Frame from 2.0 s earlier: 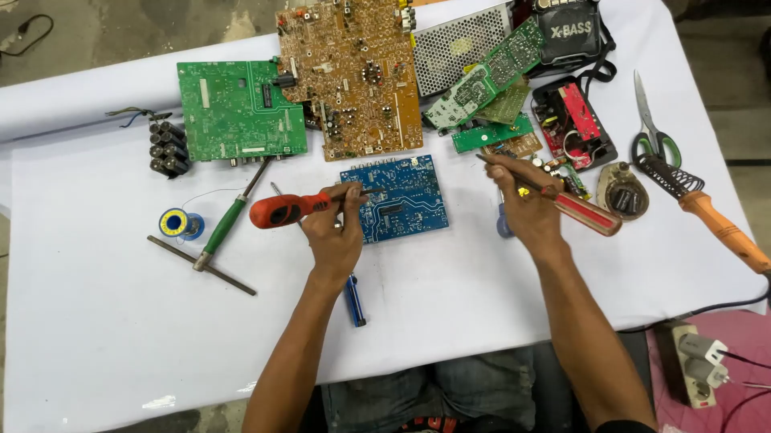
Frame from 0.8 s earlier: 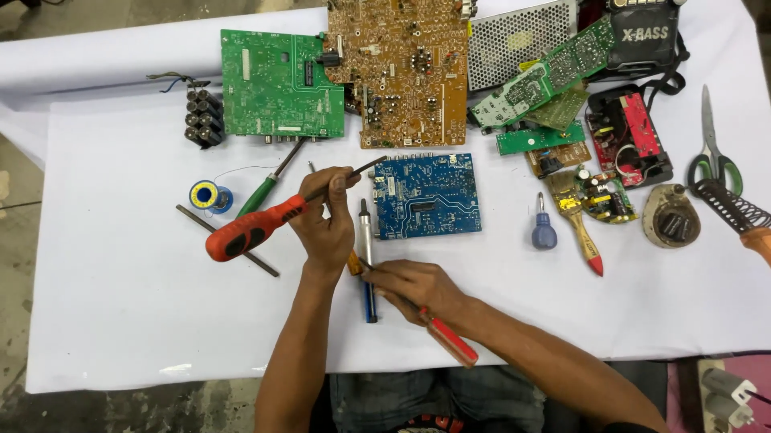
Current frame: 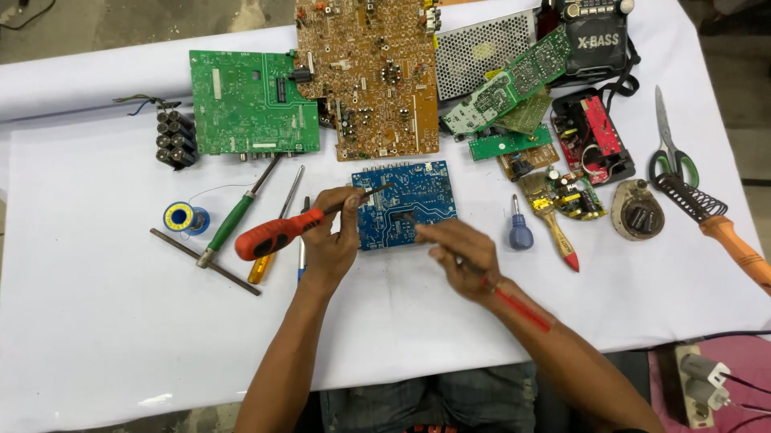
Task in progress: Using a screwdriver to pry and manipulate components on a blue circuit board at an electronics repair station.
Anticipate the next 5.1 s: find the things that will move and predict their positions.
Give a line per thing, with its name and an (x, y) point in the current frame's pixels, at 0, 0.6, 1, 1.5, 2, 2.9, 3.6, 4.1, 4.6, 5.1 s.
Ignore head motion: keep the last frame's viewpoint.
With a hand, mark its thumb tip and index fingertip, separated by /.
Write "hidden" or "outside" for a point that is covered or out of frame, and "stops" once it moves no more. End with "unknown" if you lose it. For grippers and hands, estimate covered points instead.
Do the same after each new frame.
orange-red screwdriver with black grip inserts: (307, 220) (329, 234) (330, 239) (338, 240) (348, 253) (357, 254) (359, 250) (353, 246) (351, 247) (338, 238)
screwdriver with translucent red handle: (495, 290) (487, 222) (474, 226) (492, 213) (495, 215) (492, 212) (479, 220) (489, 219) (492, 218) (498, 212)
left hand: (352, 195)/(359, 194) (369, 205)/(375, 201) (370, 210)/(377, 207) (377, 209)/(380, 208) (384, 216)/(387, 214) (388, 214)/(391, 216) (388, 211)/(390, 213) (384, 213)/(385, 215) (382, 216)/(383, 216) (369, 209)/(371, 211)
right hand: (426, 249)/(414, 230) (435, 192)/(430, 193) (429, 201)/(423, 187) (438, 195)/(432, 185) (444, 194)/(435, 188) (439, 196)/(431, 192) (427, 201)/(421, 195) (436, 202)/(429, 199) (441, 199)/(433, 197) (450, 192)/(442, 193)

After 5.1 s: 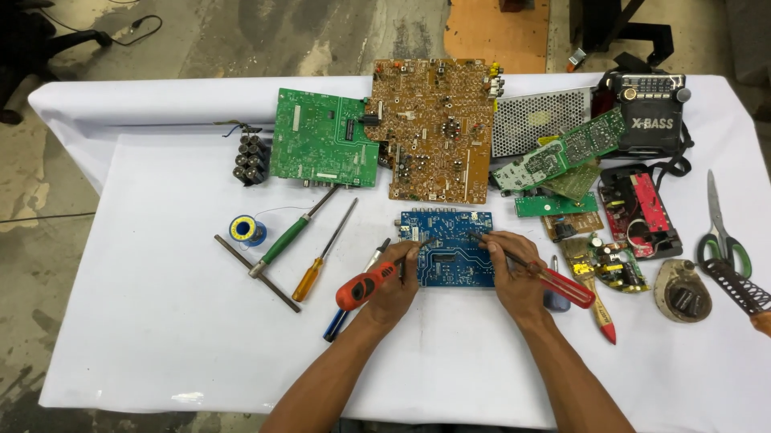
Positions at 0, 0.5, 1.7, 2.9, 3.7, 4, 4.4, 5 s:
orange-red screwdriver with black grip inserts: (382, 272) (392, 280) (402, 288) (390, 285) (393, 284) (383, 274) (385, 274) (402, 289)
left hand: (415, 249)/(416, 251) (425, 254)/(426, 256) (436, 261)/(440, 264) (430, 257)/(435, 256) (428, 256)/(434, 255) (419, 248)/(423, 252) (421, 252)/(425, 253) (442, 275)/(447, 277)

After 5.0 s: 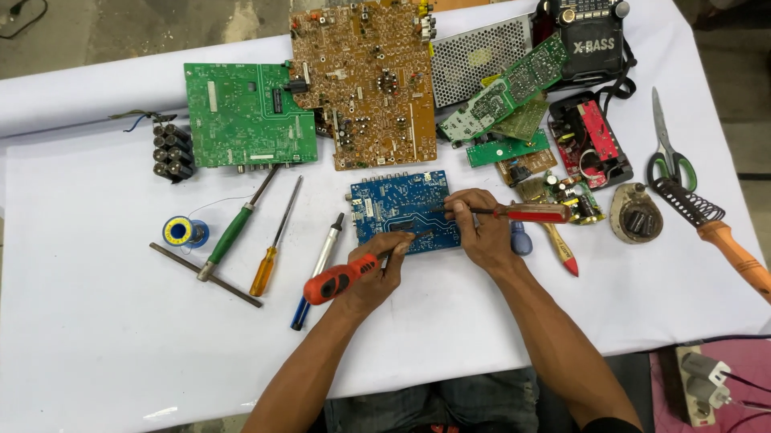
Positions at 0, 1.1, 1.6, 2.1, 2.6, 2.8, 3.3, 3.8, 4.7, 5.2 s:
orange-red screwdriver with black grip inserts: (364, 263) (356, 260) (334, 251) (345, 253) (358, 259) (349, 254) (352, 255) (358, 257) (360, 259) (355, 256)
screwdriver with translucent red handle: (504, 212) (504, 211) (506, 216) (495, 219) (487, 228) (485, 226) (489, 223) (485, 228) stops
left hand: (403, 242)/(407, 243) (398, 238)/(404, 239) (377, 223)/(383, 221) (384, 224)/(389, 221) (390, 223)/(396, 223) (381, 221)/(387, 221) (384, 221)/(392, 221) stops
right hand: (457, 201)/(447, 214) (456, 197)/(447, 208) (456, 199)/(448, 207) (448, 195)/(443, 200) (438, 204)/(432, 205) (438, 203)/(432, 203) (444, 202)/(437, 203) (437, 206)/(431, 207) (442, 203)/(434, 204) (436, 205)/(430, 208)

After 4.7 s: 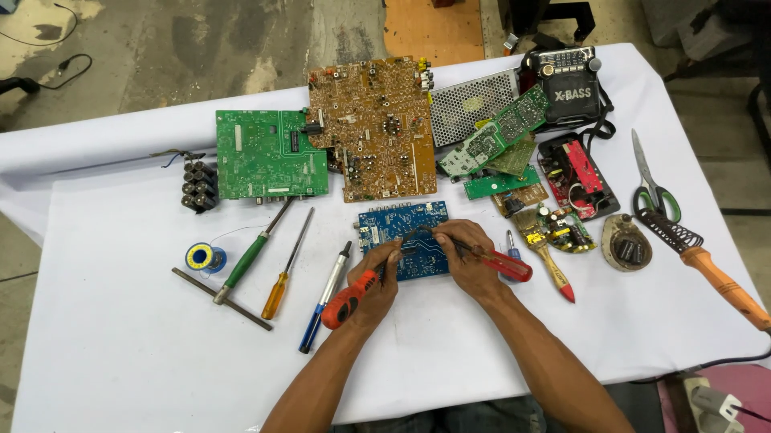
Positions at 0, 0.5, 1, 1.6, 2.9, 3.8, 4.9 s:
orange-red screwdriver with black grip inserts: (363, 284) (357, 281) (350, 279) (351, 279) (337, 276) (335, 269) (334, 266)
screwdriver with translucent red handle: (481, 255) (479, 255) (478, 254) (476, 256) (459, 261) (464, 260) (475, 248)
left hand: (394, 252)/(399, 249) (389, 251)/(395, 247) (378, 247)/(383, 243) (383, 249)/(387, 246) (368, 248)/(372, 245) (370, 245)/(373, 242) (369, 243)/(373, 236)
right hand: (439, 232)/(432, 233) (434, 234)/(428, 236) (434, 232)/(429, 231) (429, 237)/(424, 235) (415, 244)/(411, 236) (418, 240)/(415, 233) (430, 229)/(425, 225)

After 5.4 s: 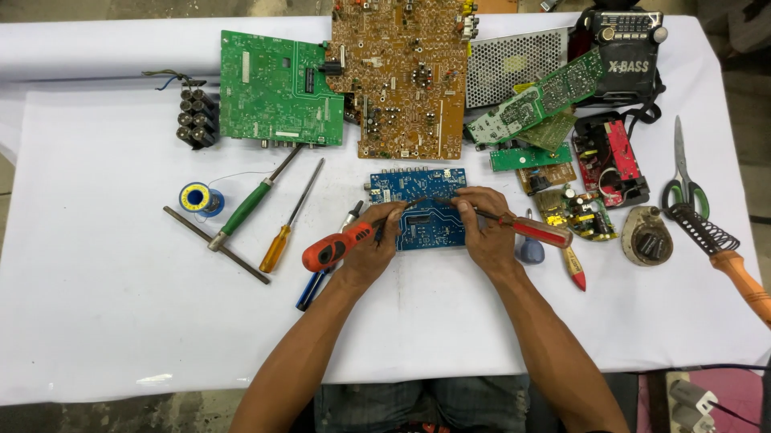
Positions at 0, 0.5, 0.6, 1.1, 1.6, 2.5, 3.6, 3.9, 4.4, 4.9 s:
orange-red screwdriver with black grip inserts: (354, 235) (362, 235) (365, 236) (382, 242) (381, 243) (361, 236) (349, 237) (352, 236) (354, 235) (341, 226)
screwdriver with translucent red handle: (511, 221) (518, 221) (520, 221) (526, 220) (527, 218) (500, 231) (479, 215) stops
left hand: (396, 211)/(402, 209) (400, 212)/(406, 210) (405, 215)/(411, 211) (420, 217)/(425, 212) (423, 221)/(428, 217) (394, 213)/(396, 212) (383, 203)/(387, 204) (387, 207)/(391, 206) (388, 205)/(390, 204) (382, 207)/(384, 210)
right hand: (462, 199)/(454, 199) (471, 196)/(463, 198) (475, 195)/(466, 197) (484, 192)/(474, 195) (483, 196)/(471, 203) (450, 210)/(444, 208) (437, 193)/(430, 195) (441, 191)/(436, 193) (437, 193)/(433, 196) (439, 197)/(432, 201)

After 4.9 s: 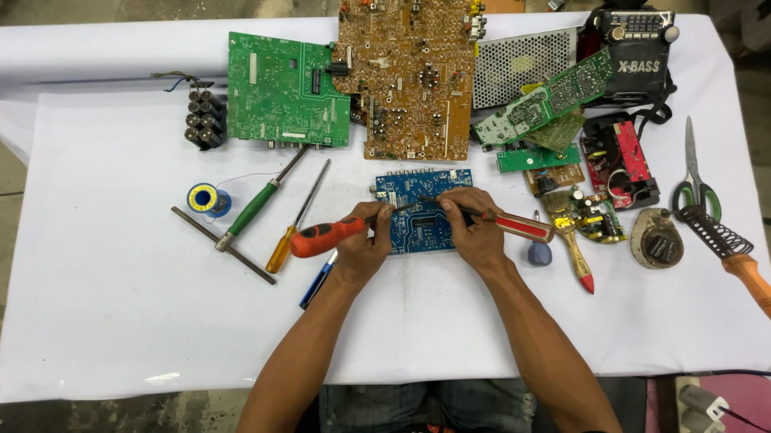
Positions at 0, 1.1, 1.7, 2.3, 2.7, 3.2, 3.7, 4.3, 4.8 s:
orange-red screwdriver with black grip inserts: (348, 227) (348, 218) (334, 216) (338, 213) (340, 215) (339, 218) (342, 219) (351, 228) (350, 237)
screwdriver with translucent red handle: (493, 218) (492, 218) (487, 222) (477, 230) (481, 228) (478, 223) (472, 229) (478, 225) (483, 219)
left hand: (389, 208)/(391, 212) (387, 206)/(388, 211) (372, 199)/(375, 202) (377, 198)/(379, 202) (375, 203)/(376, 205) (374, 203)/(375, 205) (376, 204)/(378, 206) (385, 209)/(382, 218) (387, 211)/(389, 214)
right hand: (446, 198)/(439, 202) (442, 203)/(437, 208) (431, 211)/(428, 212) (426, 212)/(421, 206) (426, 212)/(420, 206) (427, 208)/(423, 205) (425, 208)/(419, 204) (425, 212)/(419, 211) (433, 203)/(428, 205)

